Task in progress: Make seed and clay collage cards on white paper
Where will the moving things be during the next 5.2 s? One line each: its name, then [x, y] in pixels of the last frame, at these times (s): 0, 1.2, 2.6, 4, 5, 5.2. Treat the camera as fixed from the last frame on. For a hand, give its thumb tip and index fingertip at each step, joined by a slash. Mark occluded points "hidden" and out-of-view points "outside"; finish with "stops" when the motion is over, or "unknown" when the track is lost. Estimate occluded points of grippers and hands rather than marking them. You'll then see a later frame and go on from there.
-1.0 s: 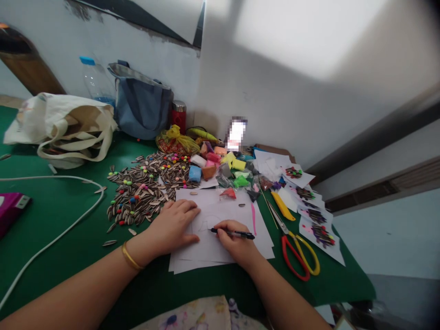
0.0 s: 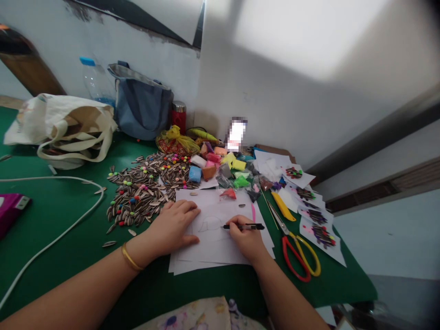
black pen: [244, 226] [227, 229] [227, 231] [225, 236] [227, 229] [229, 229]
right hand: [232, 224]/[227, 226] [215, 227]/[210, 224] [216, 227]/[210, 226] [213, 232]/[207, 233] [216, 226]/[210, 223] [217, 224]/[212, 221]

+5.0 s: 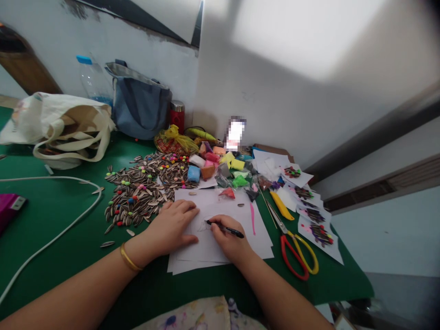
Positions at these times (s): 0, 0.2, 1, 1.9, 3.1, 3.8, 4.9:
black pen: [225, 228] [228, 228] [230, 226] [232, 227] [235, 224] [238, 223] [232, 228]
right hand: [215, 225]/[209, 222] [215, 224]/[210, 221] [219, 221]/[214, 219] [221, 221]/[216, 220] [225, 219]/[219, 218] [227, 219]/[222, 219] [221, 224]/[215, 223]

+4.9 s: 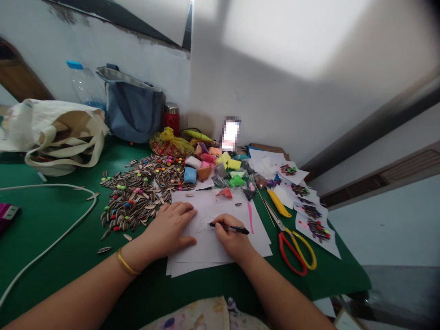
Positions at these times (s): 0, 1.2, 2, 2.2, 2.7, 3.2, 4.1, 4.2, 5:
black pen: [230, 228] [232, 226] [236, 224] [238, 225] [227, 231] [230, 231] [235, 228] [236, 228] [238, 225]
right hand: [218, 224]/[212, 225] [223, 223]/[218, 224] [226, 220]/[222, 221] [226, 222]/[221, 224] [217, 228]/[211, 228] [219, 227]/[214, 227] [225, 224]/[220, 225] stops

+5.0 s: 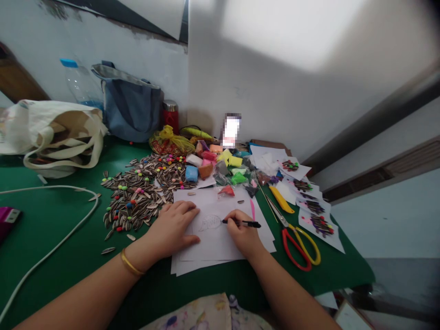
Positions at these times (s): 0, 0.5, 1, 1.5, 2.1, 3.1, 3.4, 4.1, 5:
black pen: [241, 223] [234, 230] [237, 229] [241, 226] [242, 225] [243, 223] [245, 225] [235, 231] [235, 231]
right hand: [230, 220]/[226, 222] [222, 228]/[216, 229] [225, 225]/[221, 228] [229, 223]/[224, 225] [231, 222]/[226, 225] [233, 221]/[228, 224] [233, 222]/[229, 225] [223, 229]/[218, 231] [223, 228]/[218, 231]

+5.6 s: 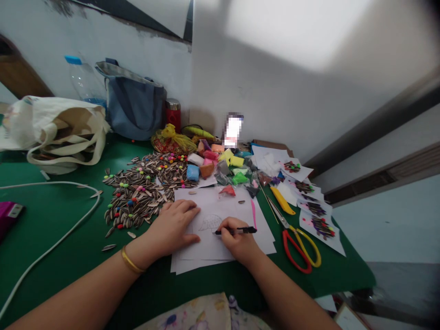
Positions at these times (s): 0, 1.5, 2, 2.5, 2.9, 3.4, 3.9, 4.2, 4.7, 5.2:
black pen: [236, 231] [241, 227] [241, 227] [241, 227] [242, 227] [242, 226] [242, 226] [242, 226] [247, 222] [251, 216]
right hand: [225, 229]/[219, 233] [229, 225]/[225, 229] [229, 225]/[225, 228] [230, 226]/[226, 230] [231, 226]/[227, 229] [231, 224]/[227, 227] [232, 226]/[227, 229] [231, 226]/[227, 230] [235, 217]/[230, 219] [242, 208]/[240, 200]

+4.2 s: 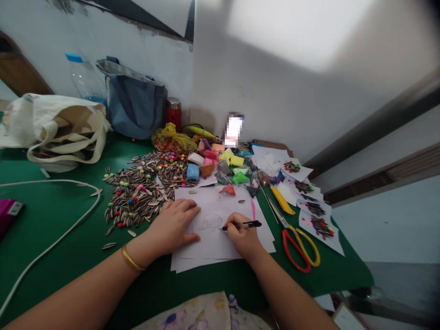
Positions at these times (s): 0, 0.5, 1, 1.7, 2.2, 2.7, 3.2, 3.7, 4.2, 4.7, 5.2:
black pen: [242, 225] [246, 221] [253, 217] [247, 221] [246, 220] [251, 217] [245, 220] [248, 217] [252, 214] stops
left hand: [198, 235]/[202, 210] [198, 235]/[202, 210] [195, 228]/[201, 203] [197, 234]/[201, 209] [197, 234]/[202, 209] [197, 234]/[202, 209] [196, 232]/[202, 207] [194, 227]/[201, 202] [195, 211]/[193, 212] [195, 210]/[190, 215] [200, 210]/[196, 213]
right hand: [231, 225]/[227, 229] [235, 216]/[230, 218] [242, 207]/[240, 200] [234, 216]/[229, 219] [234, 216]/[229, 219] [244, 209]/[239, 199] [252, 212]/[241, 198] [238, 202]/[233, 191] [266, 175]/[263, 178] [258, 176]/[258, 177] [216, 209]/[209, 209]

